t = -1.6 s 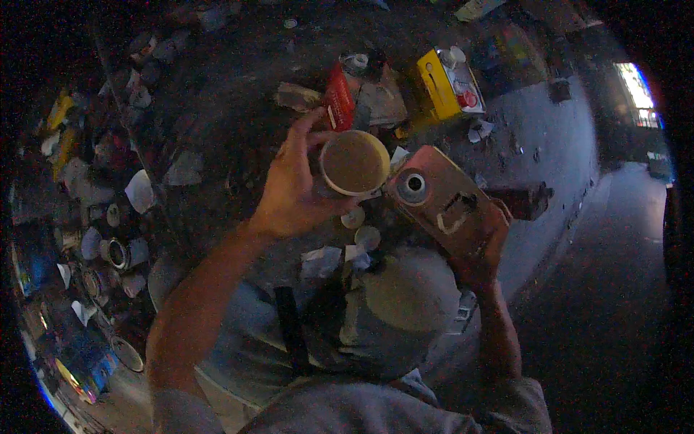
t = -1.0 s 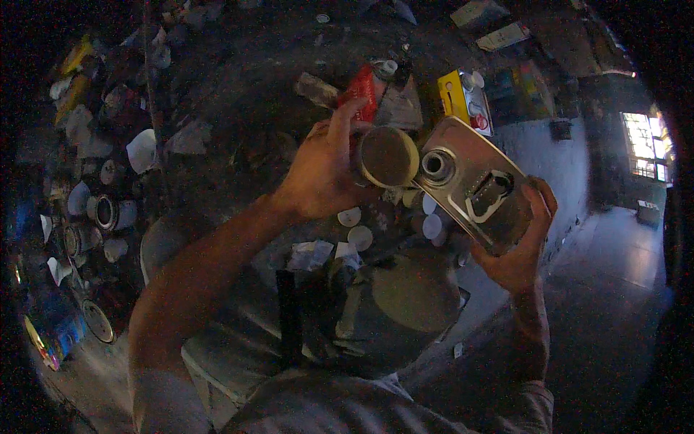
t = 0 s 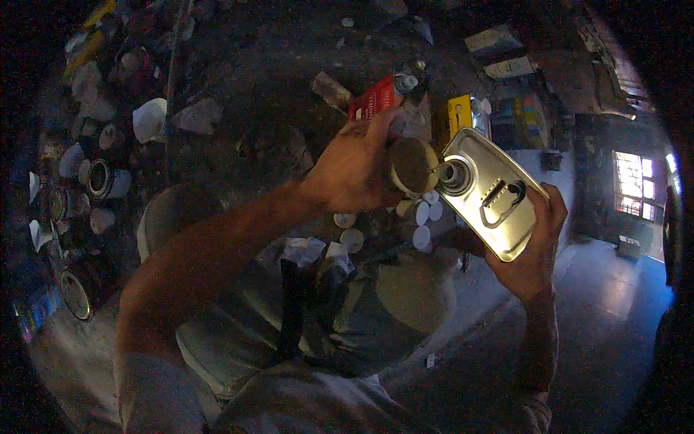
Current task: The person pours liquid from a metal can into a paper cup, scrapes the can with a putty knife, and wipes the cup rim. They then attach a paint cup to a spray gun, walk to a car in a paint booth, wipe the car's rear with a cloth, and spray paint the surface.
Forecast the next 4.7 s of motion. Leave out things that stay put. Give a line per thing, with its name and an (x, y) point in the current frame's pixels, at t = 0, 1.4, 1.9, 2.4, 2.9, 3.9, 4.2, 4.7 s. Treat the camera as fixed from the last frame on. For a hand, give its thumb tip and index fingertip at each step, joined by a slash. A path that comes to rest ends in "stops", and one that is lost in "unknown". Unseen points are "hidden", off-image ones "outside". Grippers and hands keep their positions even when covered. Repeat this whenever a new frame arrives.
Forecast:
paper cup of paint: (412, 166) (411, 169) (413, 169) (414, 173) (415, 176) (413, 161) (400, 149) (396, 137)
yellow rectangular metal can: (491, 194) (490, 201) (491, 201) (492, 204) (493, 207) (459, 211) (443, 215) (422, 220)
left hand: (395, 195)/(396, 108) (398, 197)/(392, 105) (402, 199)/(396, 109) (401, 201)/(397, 112) (403, 204)/(400, 115) (399, 189)/(391, 102) (387, 178)/(375, 89) (391, 169)/(372, 74)
right hand: (495, 236)/(530, 183) (498, 240)/(533, 188) (499, 240)/(531, 188) (503, 246)/(534, 192) (501, 245)/(533, 193) (465, 244)/(507, 216) unknown

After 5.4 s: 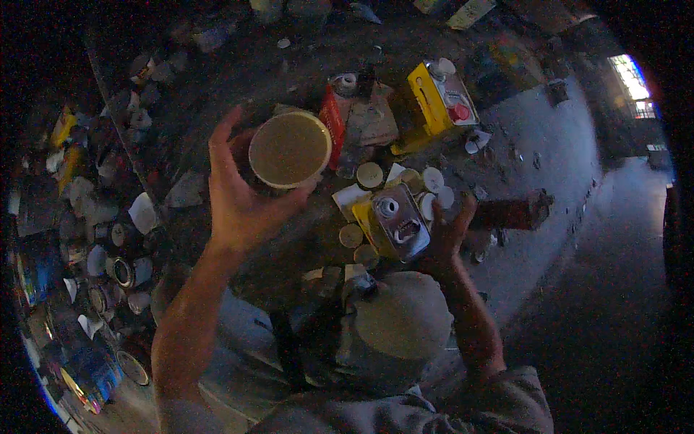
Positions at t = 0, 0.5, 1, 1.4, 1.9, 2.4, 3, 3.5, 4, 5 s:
paper cup of paint: (290, 151) (283, 150) (285, 155) (301, 155) (299, 153) (290, 150) (299, 116) hidden hidden hidden
small red cap: (460, 112) (466, 108) (396, 207) (395, 203) (395, 206) (395, 206) (395, 206) (395, 206) (395, 206) hidden
long flat metal putty knife: hidden hidden hidden hidden hidden hidden (411, 146) (472, 7) hidden hidden
left hand: (307, 182)/(236, 109) (299, 183)/(220, 112) (298, 187)/(224, 115) (314, 191)/(238, 111) (309, 188)/(238, 113) (302, 184)/(230, 112) (320, 163)/(228, 80) unknown
right hand: (435, 202)/(460, 188) (453, 112)/(464, 105) (400, 209)/(400, 199) (400, 203)/(401, 198) (404, 196)/(405, 183) (359, 157)/(359, 157) (409, 173)/(411, 180) (576, 107)/(568, 109) unknown

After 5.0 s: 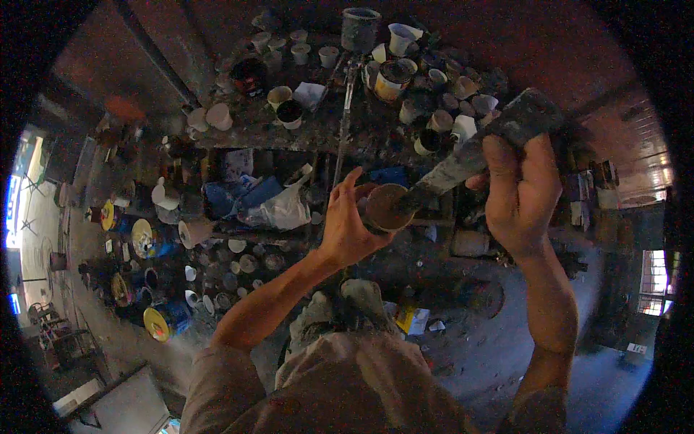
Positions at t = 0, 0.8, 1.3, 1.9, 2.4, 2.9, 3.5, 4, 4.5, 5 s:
paper cup of paint: (388, 207) (401, 186) (400, 192) (395, 183) (397, 184) (399, 184) (395, 178) (393, 176) (390, 176) (398, 165)
long flat metal putty knife: (477, 153) (493, 113) (510, 107) (482, 121) (494, 102) (500, 111) (485, 113) (480, 107) (487, 98) (469, 101)
left hand: (392, 232)/(355, 170) (403, 210)/(370, 148) (395, 214)/(372, 149) (397, 206)/(370, 144) (395, 208)/(374, 143) (402, 206)/(379, 142) (397, 200)/(376, 138) (390, 199)/(372, 135) (386, 198)/(369, 137) (401, 183)/(376, 129)
right hand: (484, 142)/(487, 137) (494, 104)/(499, 106) (531, 94)/(535, 95) (496, 101)/(498, 99) (501, 90)/(504, 78) (521, 91)/(523, 95) (496, 95)/(498, 93) (489, 93)/(492, 93) (499, 83)/(500, 84) (485, 85)/(487, 85)

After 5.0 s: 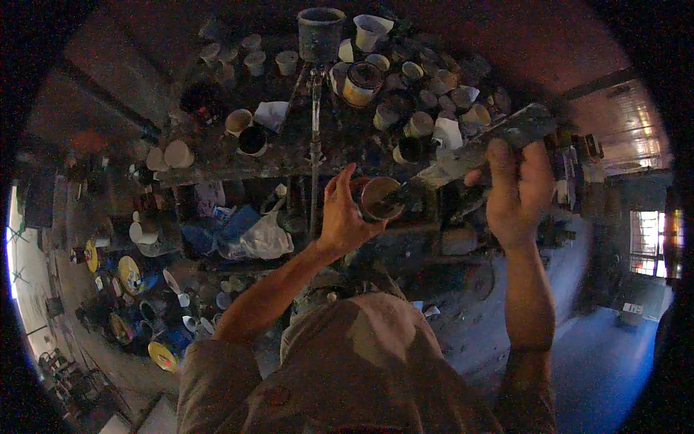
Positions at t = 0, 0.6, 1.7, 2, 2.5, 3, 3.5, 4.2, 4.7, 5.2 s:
paper cup of paint: (381, 199) (390, 171) (381, 141) stops
long flat metal putty knife: (468, 155) (456, 130) (406, 89) (403, 88) (402, 87) (403, 87) (403, 87) hidden hidden hidden
light blue rag: hidden hidden hidden hidden hidden hidden hidden (413, 196) (415, 227) (393, 265)
left hand: (384, 217)/(352, 162) (394, 195)/(360, 153) (384, 165)/(352, 134) (385, 164)/(354, 135) (386, 164)/(357, 133) (382, 164)/(356, 134) (370, 217)/(347, 200) (342, 244)/(333, 237) (356, 206)/(390, 218) (385, 232)/(391, 234)
right hand: (493, 141)/(493, 135) (465, 121)/(461, 106) (411, 72)/(413, 83) (406, 76)/(410, 84) (405, 79)/(408, 82) (415, 83)/(415, 82) (418, 191)/(417, 189) (405, 200)/(414, 195) (412, 252)/(410, 235) (391, 272)/(393, 262)

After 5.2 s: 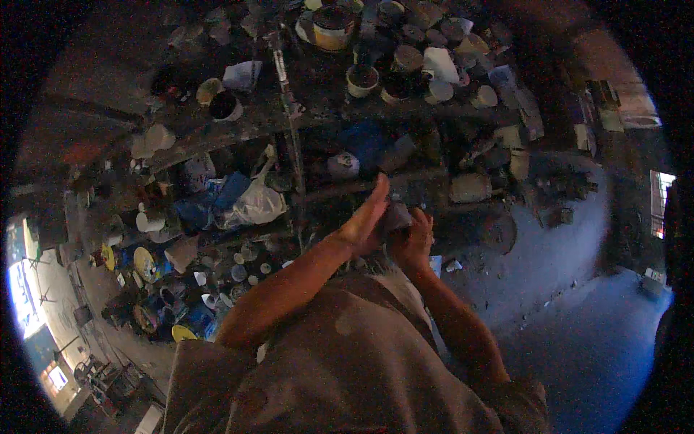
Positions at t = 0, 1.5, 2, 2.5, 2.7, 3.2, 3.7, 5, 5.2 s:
light blue rag: (396, 218) (411, 183) (389, 198) (393, 161) (408, 154) (397, 187) (400, 141) stops
white paper cone strainer: hidden hidden hidden hidden hidden hidden hidden (269, 206) (252, 213)
left hand: (379, 181)/(391, 183) (389, 205)/(386, 181) (353, 178)/(359, 170) (345, 168)/(381, 168) (360, 184)/(355, 175) (380, 231)/(362, 201) (276, 206)/(265, 212) (246, 220)/(249, 217) (220, 224)/(232, 212)
right hand: (397, 226)/(399, 215) (390, 192)/(396, 186) (371, 225)/(356, 209) (375, 202)/(377, 189) (388, 183)/(390, 176) (393, 176)/(403, 170) (317, 199)/(320, 190) (262, 216)/(274, 212) (241, 219)/(251, 214)

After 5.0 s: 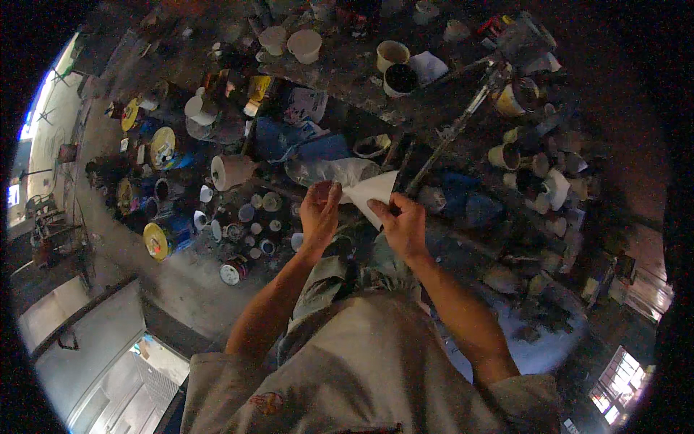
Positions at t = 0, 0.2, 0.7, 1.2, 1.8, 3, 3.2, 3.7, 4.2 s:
long flat metal putty knife: hidden hidden hidden hidden hidden (558, 137) (555, 149) (561, 155) (581, 161)
white paper cone strainer: (372, 194) (381, 200) (411, 199) (443, 176) (539, 21) hidden hidden hidden (544, 28)
left hand: (336, 189)/(335, 187) (335, 183)/(347, 179) (371, 194)/(378, 187) (333, 185)/(336, 179) (343, 204)/(345, 199) (491, 178)/(485, 133) (492, 176)/(484, 133) (498, 175)/(483, 132) (508, 176)/(485, 122)
right hand: (370, 203)/(377, 205) (380, 202)/(381, 201) (429, 215)/(421, 216) (450, 177)/(462, 159) (542, 27)/(551, 19) (547, 141)/(545, 143) (542, 148)/(542, 148) (550, 156)/(547, 163) (591, 162)/(589, 166)

